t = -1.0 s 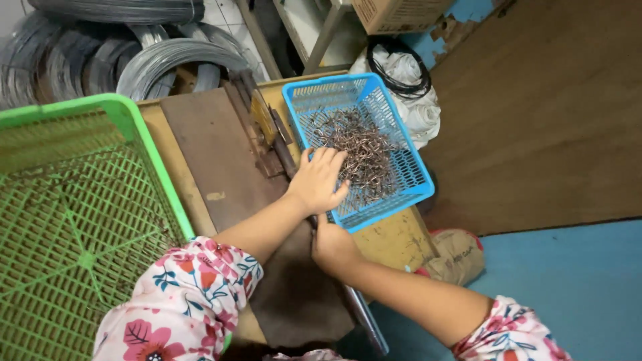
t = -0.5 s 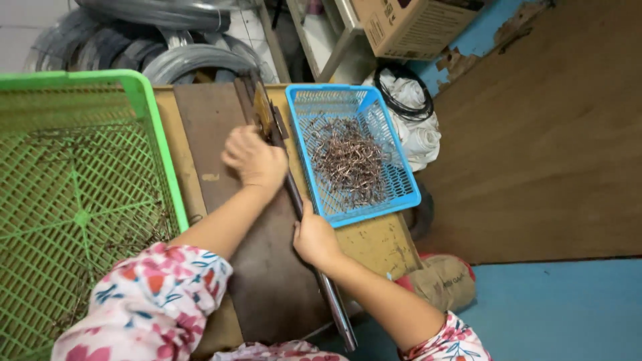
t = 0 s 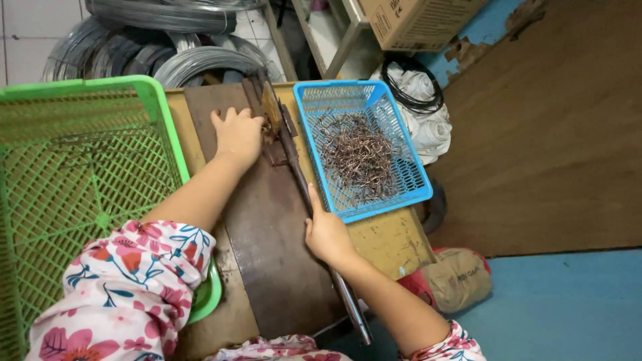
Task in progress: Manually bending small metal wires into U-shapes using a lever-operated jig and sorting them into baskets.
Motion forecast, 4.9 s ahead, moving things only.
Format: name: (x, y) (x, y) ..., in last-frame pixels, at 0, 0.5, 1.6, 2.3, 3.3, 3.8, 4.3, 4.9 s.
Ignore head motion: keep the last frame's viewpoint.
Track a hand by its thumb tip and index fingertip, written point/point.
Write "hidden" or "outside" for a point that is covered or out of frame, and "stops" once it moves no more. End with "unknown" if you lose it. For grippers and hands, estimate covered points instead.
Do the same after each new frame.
long steel jig lever: (312, 212) (313, 215) (310, 209) (311, 204) (314, 199) (315, 208) (329, 216) (321, 211)
small copper-coloured wire: hidden hidden hidden hidden (159, 208) (193, 184) (264, 136) (273, 133)
left hand: (253, 131)/(259, 131) (254, 132)/(257, 136) (228, 172)/(189, 128) (187, 257)/(170, 229) (148, 192)/(165, 188) (187, 207)/(185, 192) (254, 146)/(254, 138) (271, 136)/(272, 129)

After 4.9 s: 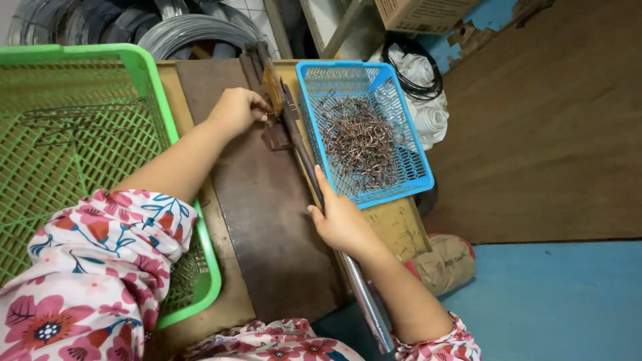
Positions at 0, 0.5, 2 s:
left hand: (266, 118)/(268, 110) (263, 116)/(266, 108) (344, 167)/(343, 141)
right hand: (311, 209)/(317, 167) (311, 207)/(315, 166) (309, 200)/(319, 203)

